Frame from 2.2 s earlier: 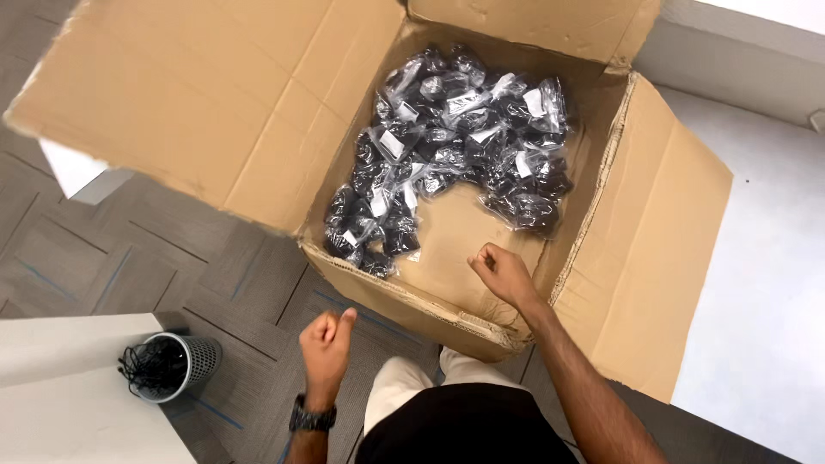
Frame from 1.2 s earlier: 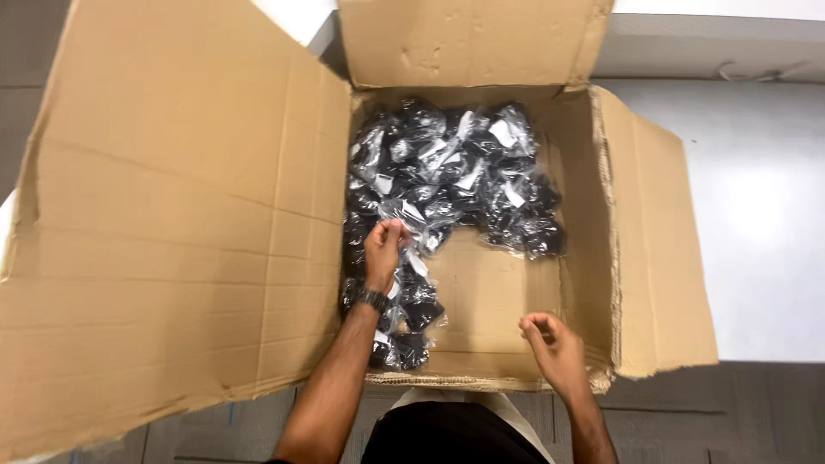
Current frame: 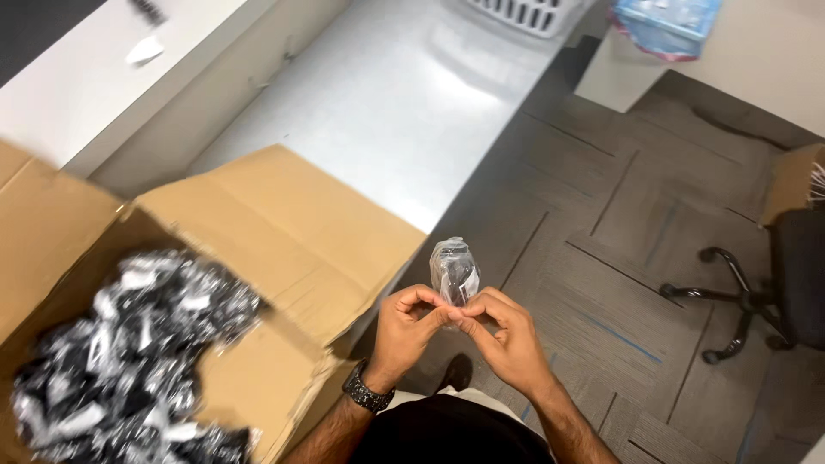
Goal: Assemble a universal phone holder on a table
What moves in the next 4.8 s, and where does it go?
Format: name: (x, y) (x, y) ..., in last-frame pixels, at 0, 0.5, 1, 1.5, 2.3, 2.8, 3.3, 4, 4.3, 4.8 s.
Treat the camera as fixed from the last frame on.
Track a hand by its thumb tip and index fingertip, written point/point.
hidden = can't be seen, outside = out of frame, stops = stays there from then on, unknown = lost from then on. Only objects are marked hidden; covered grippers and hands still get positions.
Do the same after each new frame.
clear plastic bag: (454, 273) (569, 189) (575, 34) outside (489, 24) (460, 55) (436, 94) (432, 107) (447, 110) (452, 122)
black head strap with mount: hidden hidden hidden hidden (489, 47) (457, 67) (439, 101) (425, 100) (433, 68) (433, 68)
left hand: (460, 309)/(450, 312) (571, 205)/(560, 211) (580, 44)/(569, 51) (501, 1)/(493, 8) (484, 52)/(476, 63) (464, 78)/(458, 88) (453, 112)/(449, 116) (433, 112)/(432, 121) (437, 104)/(436, 111) (435, 128)/(433, 134)
right hand: (456, 317)/(459, 325) (573, 212)/(569, 226) (581, 54)/(577, 69) outside outside/(482, 10) (472, 53)/(458, 42) (443, 93)/(441, 77) (449, 109)/(442, 112) (462, 87)/(456, 87) (457, 100)/(452, 105)

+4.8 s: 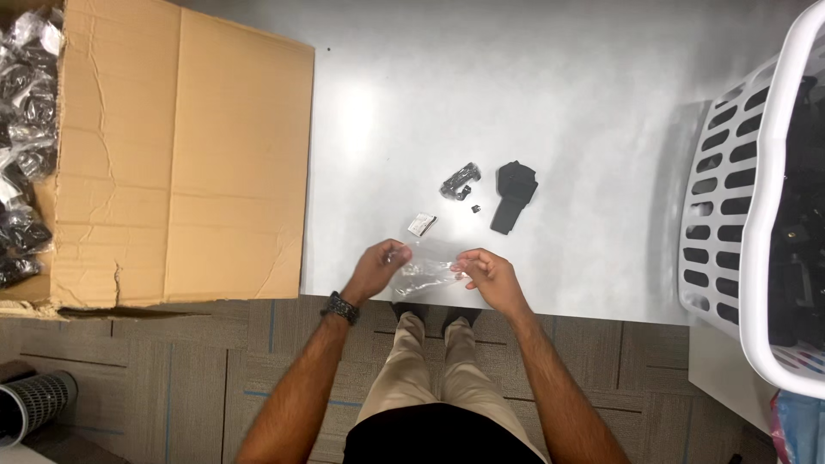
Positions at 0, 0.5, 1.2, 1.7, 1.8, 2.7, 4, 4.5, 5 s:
clear plastic bag: (427, 273) (373, 225) stops
black head strap with mount: (513, 193) (513, 193) (524, 194) (551, 244) (528, 259) (468, 326) (415, 311) (434, 305) (464, 328)
small black mount adapter: (463, 193) (463, 193) (463, 193) (463, 193) (463, 193) (463, 193) (467, 198) (501, 189) (512, 256)
left hand: (411, 254)/(410, 252) (363, 226)/(343, 206) (437, 267)/(436, 250) (498, 286)/(474, 231) (510, 289)/(481, 218) (429, 284)/(442, 272) (413, 304)/(420, 317) (431, 293)/(439, 296) (470, 295)/(470, 303)
right hand: (461, 265)/(456, 258) (487, 277)/(484, 260) (522, 198)/(538, 188) (577, 235)/(570, 243) (560, 251)/(548, 254) (492, 321)/(484, 300) (462, 193)/(461, 195) (497, 195)/(499, 186) (526, 275)/(525, 254)

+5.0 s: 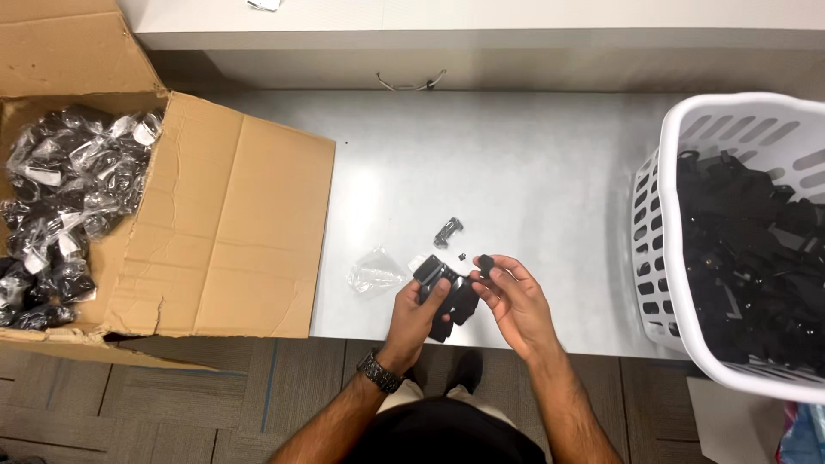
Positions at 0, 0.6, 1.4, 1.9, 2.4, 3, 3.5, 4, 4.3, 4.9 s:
black head strap with mount: (447, 294) (437, 295) (440, 291) (417, 282) (417, 285) (418, 287) (414, 299) (413, 297) (438, 321) (446, 324)
small black mount adapter: (485, 264) (473, 271) (477, 289) (470, 312) (470, 316) (468, 316) (456, 317) (451, 297) (421, 279) (452, 296)
left hand: (451, 273)/(453, 287) (449, 286)/(448, 298) (453, 304)/(462, 288) (442, 303)/(447, 301) (434, 303)/(445, 288) (421, 304)/(443, 287) (438, 307)/(440, 293) (438, 299)/(436, 315) (423, 278)/(451, 281) (439, 292)/(446, 299)
right hand: (494, 271)/(493, 258) (480, 289)/(479, 259) (479, 299)/(483, 271) (472, 324)/(473, 304) (472, 326)/(470, 311) (468, 327)/(471, 314) (459, 326)/(469, 319) (454, 303)/(455, 294) (427, 324)/(441, 273) (455, 313)/(451, 282)

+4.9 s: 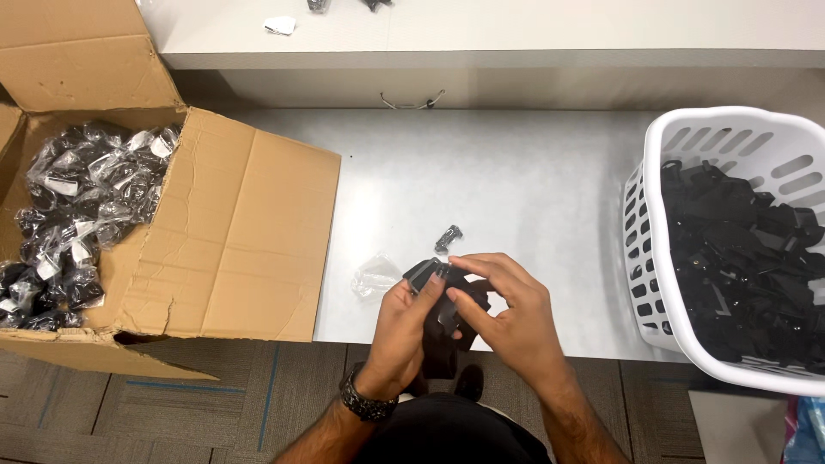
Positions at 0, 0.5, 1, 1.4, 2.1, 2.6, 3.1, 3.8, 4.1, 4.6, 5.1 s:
black head strap with mount: (446, 303) (435, 307) (434, 305) (434, 298) (425, 301) (436, 308) (444, 316) (424, 307) (413, 302) (429, 294) (436, 291)
small black mount adapter: (451, 273) (451, 278) (450, 275) (424, 273) (418, 282) (424, 291) (419, 297) (404, 288) (397, 285) (412, 276) (425, 269)
black and silver thumb screw: (461, 258) (461, 258) (461, 258) (461, 258) (461, 258) (461, 258) (462, 264) (462, 267) (463, 264) (501, 220) (467, 283)
left hand: (439, 274)/(445, 283) (436, 279)/(437, 274) (411, 259)/(445, 264) (413, 270)/(424, 270) (420, 273)/(425, 270) (421, 278)/(435, 279) (422, 279)/(439, 281) (386, 277)/(413, 276) (383, 283)/(408, 272) (387, 271)/(430, 261) (420, 276)/(439, 250)
right hand: (454, 291)/(450, 261) (446, 293)/(446, 265) (444, 284)/(441, 256) (427, 293)/(429, 267) (425, 297)/(422, 274) (428, 296)/(426, 275) (458, 283)/(461, 244) (464, 277)/(462, 263) (466, 267)/(461, 268) (497, 227)/(489, 224) (466, 290)/(465, 274)

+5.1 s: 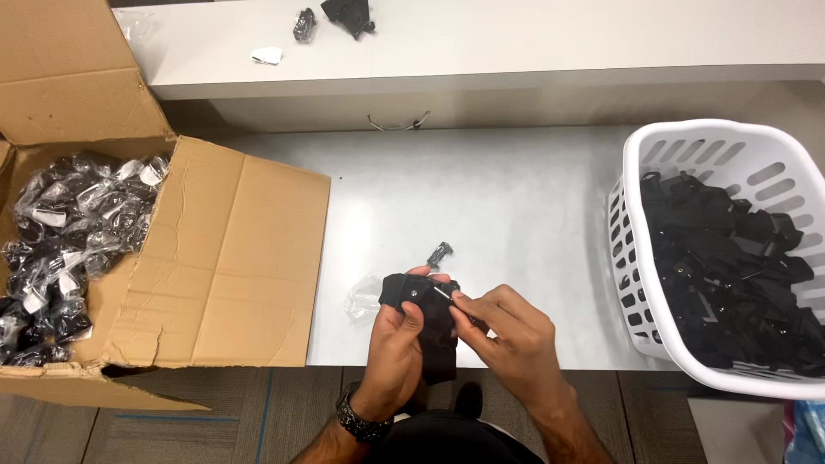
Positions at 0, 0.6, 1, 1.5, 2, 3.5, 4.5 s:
black head strap with mount: (427, 313) (412, 317) (402, 308) (402, 307) (410, 309) (411, 302) (395, 294)
small black mount adapter: (415, 291) (416, 300) (398, 281) (401, 281) (406, 269) (427, 279) (413, 277)
black and silver thumb screw: (456, 304) (440, 300) (417, 288) (419, 291) (423, 281) (442, 287) (431, 278)
left hand: (411, 299)/(429, 272) (421, 314)/(430, 290) (391, 289)/(404, 274) (394, 284)/(410, 282) (387, 263)/(416, 276) (416, 275)/(428, 282) (419, 271)/(419, 268)
right hand: (456, 311)/(454, 295) (449, 309)/(436, 295) (430, 301)/(419, 279) (430, 303)/(424, 286) (432, 290)/(425, 277) (450, 291)/(441, 282) (444, 280)/(441, 307)

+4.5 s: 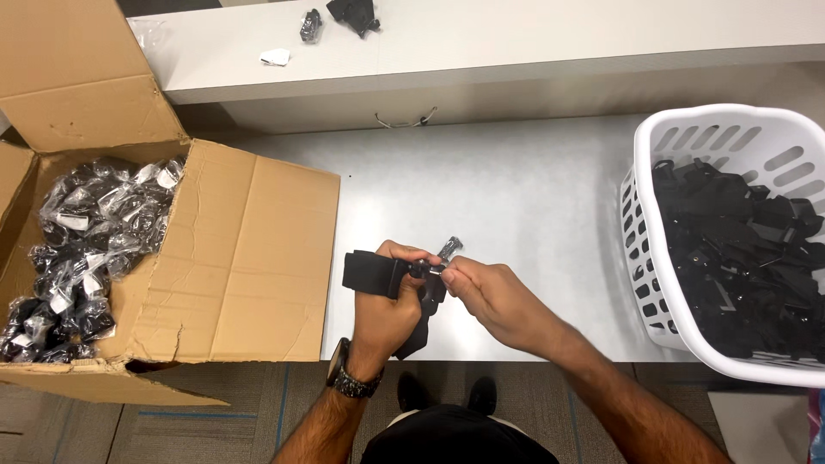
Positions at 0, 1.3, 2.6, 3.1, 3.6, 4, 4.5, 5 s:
black head strap with mount: (402, 286) (407, 291) (407, 294) (397, 286) (409, 295) (405, 291) (426, 284) (429, 303)
small black mount adapter: (420, 269) (422, 270) (420, 265) (422, 265) (426, 267) (426, 257) (438, 237) (423, 265)
black and silver thumb screw: (438, 271) (442, 274) (437, 271) (442, 269) (443, 278) (440, 267) (464, 250) (450, 267)
left hand: (425, 264)/(425, 260) (428, 263)/(430, 260) (425, 266)/(421, 260) (429, 266)/(424, 260) (435, 273)/(429, 268) (426, 276)/(425, 256) (407, 256)/(432, 259) (436, 277)/(438, 253)
right hand: (450, 272)/(449, 299) (459, 279)/(443, 303) (438, 280)/(439, 268) (451, 275)/(458, 291) (450, 286)/(461, 285) (448, 267)/(451, 294) (462, 255)/(453, 254) (443, 275)/(440, 258)

